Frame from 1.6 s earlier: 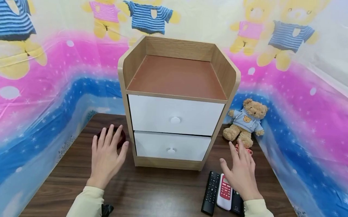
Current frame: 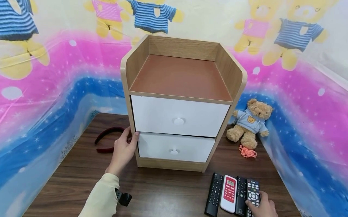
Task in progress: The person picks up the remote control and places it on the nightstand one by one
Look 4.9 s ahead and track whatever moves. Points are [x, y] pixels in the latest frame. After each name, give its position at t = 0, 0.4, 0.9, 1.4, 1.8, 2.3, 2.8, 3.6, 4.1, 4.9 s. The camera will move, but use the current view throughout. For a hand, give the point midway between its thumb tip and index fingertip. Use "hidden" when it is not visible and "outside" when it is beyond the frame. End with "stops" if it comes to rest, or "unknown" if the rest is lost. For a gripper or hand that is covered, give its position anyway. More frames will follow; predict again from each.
black remote with white buttons: [253, 197] [252, 198] [251, 190] [240, 157] [220, 125] [186, 80] [157, 67] [147, 74] stops
right hand: [248, 196] [252, 197] [250, 180] [239, 150] [222, 120] [189, 78] [161, 65] [151, 71] [152, 71] [219, 129]

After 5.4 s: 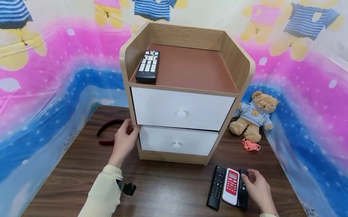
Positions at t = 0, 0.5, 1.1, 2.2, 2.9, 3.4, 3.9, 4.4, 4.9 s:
small black remote with green button: [243, 189] [243, 189] [243, 190] [251, 158] [216, 100] [188, 70] [172, 66] [169, 68] [168, 69]
right hand: [239, 169] [239, 180] [240, 185] [250, 149] [217, 94] [187, 65] [172, 62] [168, 65] [167, 68]

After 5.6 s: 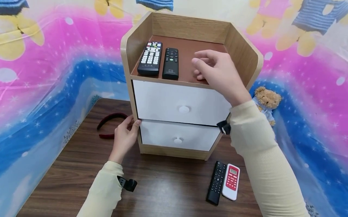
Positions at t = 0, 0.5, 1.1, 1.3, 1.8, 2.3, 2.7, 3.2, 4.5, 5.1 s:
red and white remote: [231, 181] [231, 181] [231, 181] [231, 181] [231, 181] [231, 181] [231, 182] [232, 181] [244, 136] [224, 101]
right hand: [188, 61] [223, 95] [233, 144] [232, 160] [231, 171] [230, 173] [229, 175] [231, 173] [247, 128] [227, 93]

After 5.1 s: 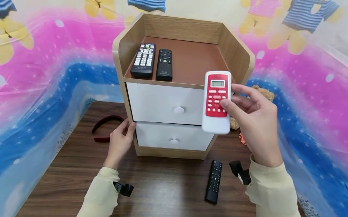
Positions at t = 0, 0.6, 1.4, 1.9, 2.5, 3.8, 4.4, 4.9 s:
red and white remote: [217, 102] [201, 68] [186, 65] stops
right hand: [221, 93] [201, 61] [186, 60] [187, 61] [188, 63] [223, 123] [216, 160] [214, 169]

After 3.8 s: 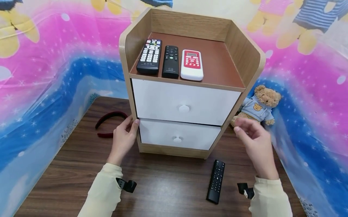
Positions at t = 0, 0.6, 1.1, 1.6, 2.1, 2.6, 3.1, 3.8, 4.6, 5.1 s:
long black remote with dark buttons: [216, 181] [216, 181] [216, 181] [216, 181] [216, 180] [215, 179] [224, 169] [250, 139] [230, 81] [216, 68]
right hand: [229, 123] [219, 160] [217, 169] [216, 171] [214, 171] [214, 169] [224, 159] [250, 130] [226, 68] [213, 57]

